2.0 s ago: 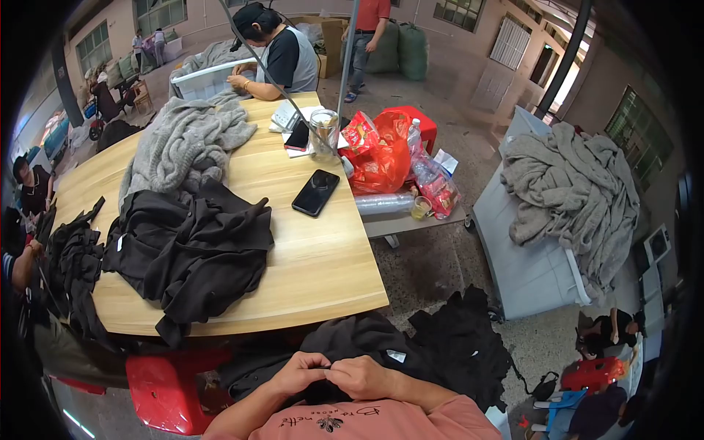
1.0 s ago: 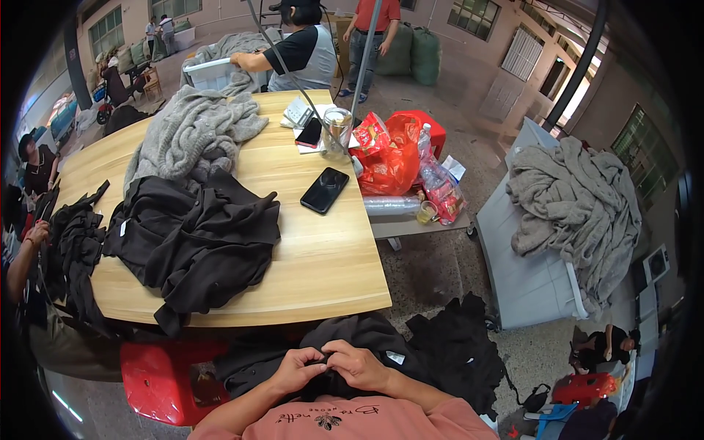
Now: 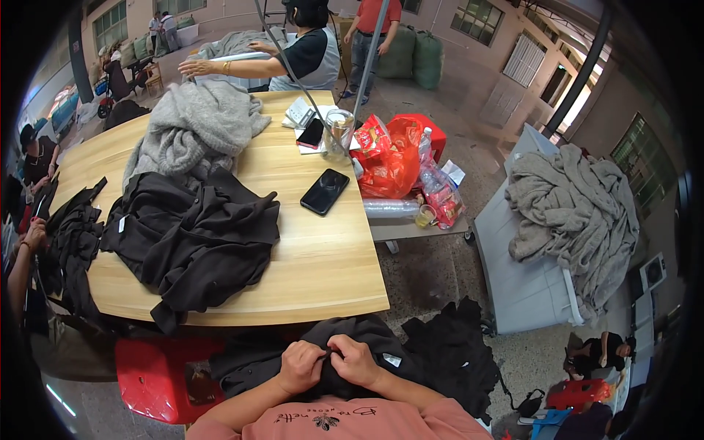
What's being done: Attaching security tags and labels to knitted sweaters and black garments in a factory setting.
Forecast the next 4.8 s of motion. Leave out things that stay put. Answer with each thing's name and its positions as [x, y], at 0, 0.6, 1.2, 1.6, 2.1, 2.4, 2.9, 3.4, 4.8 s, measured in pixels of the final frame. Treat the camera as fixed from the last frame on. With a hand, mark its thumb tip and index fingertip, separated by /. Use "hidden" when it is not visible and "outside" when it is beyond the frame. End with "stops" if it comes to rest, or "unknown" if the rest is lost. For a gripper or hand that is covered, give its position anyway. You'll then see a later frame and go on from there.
left hand: [321, 358]/[322, 356] [302, 360]/[301, 361] [291, 342]/[293, 343] [301, 347]/[300, 349] [328, 357]/[327, 359] [332, 366]/[332, 365] [326, 364]/[329, 363] [323, 363]/[326, 359] [321, 350]/[321, 348]
right hand: [332, 353]/[332, 349] [341, 346]/[341, 344] [343, 376]/[344, 365] [366, 348]/[360, 341] [336, 382]/[331, 381] [336, 376]/[329, 374] [337, 369]/[335, 368] [332, 361]/[330, 360] [329, 348]/[330, 348]

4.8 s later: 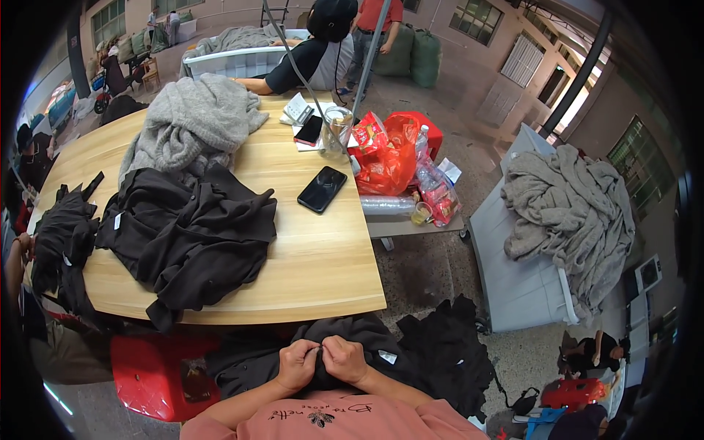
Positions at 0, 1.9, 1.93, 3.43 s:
black buttoned garment: hidden [305, 378] [302, 378] [282, 379]
left hand: [318, 348]/[317, 347] [234, 375]/[220, 365] [235, 377]/[221, 368] [263, 357]/[268, 361]
right hand: [326, 347]/[327, 347] [375, 354]/[380, 338] [367, 361]/[369, 341] [291, 373]/[286, 360]

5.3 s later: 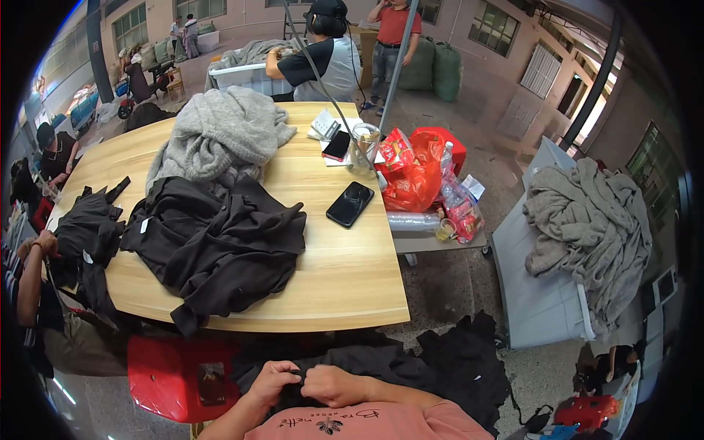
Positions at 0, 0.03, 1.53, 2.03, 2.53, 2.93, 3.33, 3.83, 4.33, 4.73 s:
black buttoned garment: [352, 365] [352, 366] [353, 368] [353, 369] [354, 366] [359, 371] [322, 370] [315, 375] [336, 375] [327, 371]
left hand: [299, 379]/[301, 375] [300, 379]/[302, 376] [299, 376]/[299, 374] [301, 375]/[301, 373] [299, 369]/[301, 366] [302, 367]/[298, 365] [290, 348]/[286, 350] [296, 348]/[297, 349] [304, 375]/[298, 374] [291, 365]/[292, 361]
right hand: [314, 392]/[311, 392] [314, 396]/[312, 395] [306, 376]/[305, 370] [307, 378]/[308, 374] [309, 368]/[312, 366] [311, 366]/[314, 366] [344, 340]/[338, 342] [322, 356]/[311, 351] [376, 357]/[373, 351] [382, 342]/[376, 339]

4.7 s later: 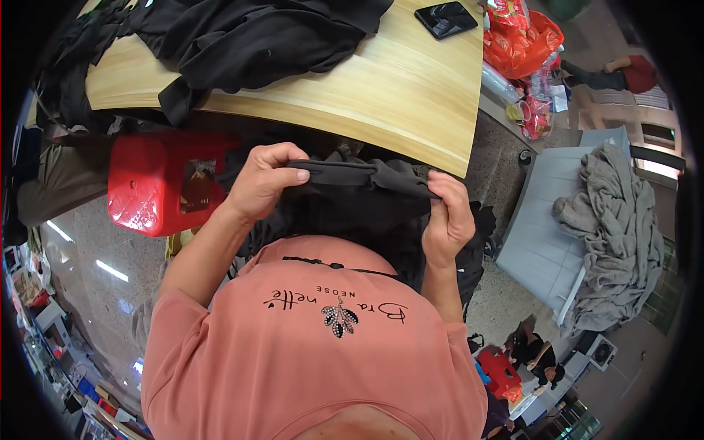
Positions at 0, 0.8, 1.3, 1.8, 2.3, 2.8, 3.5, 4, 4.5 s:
black buttoned garment: [352, 200] [389, 203] [402, 203] [401, 206] [405, 200] [397, 209] [362, 201] [360, 199] [350, 192]
left hand: [304, 177]/[307, 172] [319, 196]/[325, 188] [334, 196]/[337, 193] [327, 193]/[334, 187] [330, 189]/[335, 186] [323, 189]/[326, 185] [336, 172]/[334, 165] [323, 182]/[327, 182] [296, 144]/[306, 141]
right hand: [434, 189]/[431, 183] [343, 251]/[337, 248] [344, 213]/[346, 212] [342, 208]/[346, 209] [343, 194]/[349, 184] [337, 202]/[343, 200] [401, 205]/[397, 194] [417, 196]/[421, 183] [422, 195]/[419, 183]

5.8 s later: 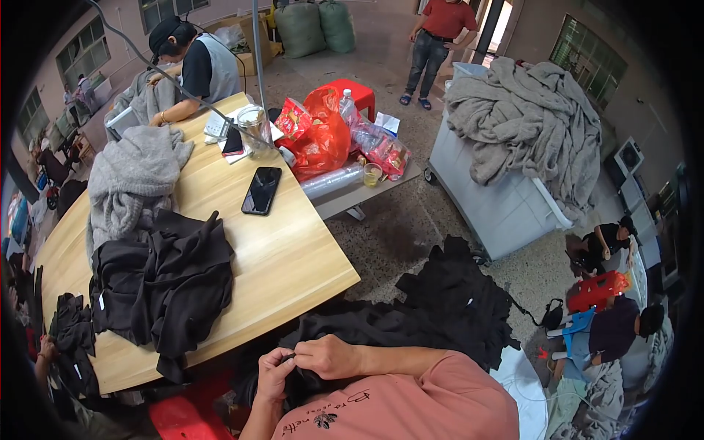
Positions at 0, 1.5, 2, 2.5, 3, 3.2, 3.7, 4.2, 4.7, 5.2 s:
black buttoned garment: [336, 335] [299, 346] [456, 319] hidden hidden hidden hidden hidden hidden hidden
black buttoned garment: hidden hidden [308, 363] [308, 363] [306, 378] [314, 372] [287, 391] [298, 386] [307, 366] [308, 366]
left hand: [295, 361]/[296, 358] [255, 332]/[251, 331] [412, 304]/[408, 303] [235, 383]/[236, 384] [256, 394]/[243, 391] [277, 399]/[273, 397] [309, 422]/[304, 420] [273, 375]/[271, 371] [268, 369]/[267, 367] [275, 373]/[270, 368]
right hand: [307, 363]/[304, 362] [321, 405]/[321, 404] [474, 315]/[479, 297] [368, 339]/[361, 329] [393, 342]/[385, 340] [404, 326]/[400, 324] [289, 397]/[271, 396] [321, 365]/[305, 375] [292, 366]/[283, 359] [302, 351]/[290, 348]

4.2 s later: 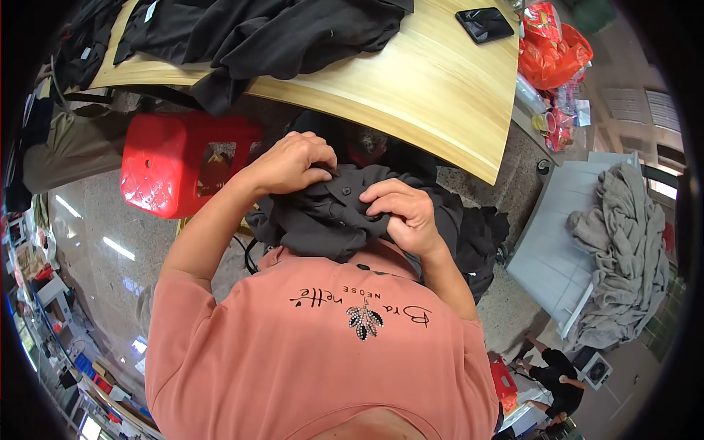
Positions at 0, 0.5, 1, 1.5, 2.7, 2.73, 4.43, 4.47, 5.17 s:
black buttoned garment: [347, 214] [382, 205] [381, 205] [382, 207] [342, 198] [343, 196] [355, 194] [354, 193] [349, 194]
left hand: [326, 175]/[327, 168] [341, 170]/[341, 167] [336, 177]/[337, 167] [323, 205]/[325, 195] [356, 195]/[361, 194] [356, 195]/[361, 194] [355, 182]/[356, 176] [355, 180]/[356, 175] [324, 195]/[321, 186]
right hand: [395, 218]/[373, 214] [357, 185]/[362, 172] [386, 183]/[382, 169] [374, 196]/[373, 187] [371, 203]/[365, 203] [371, 203]/[365, 202] [367, 186]/[369, 184] [368, 182]/[370, 181] [404, 202]/[396, 189]

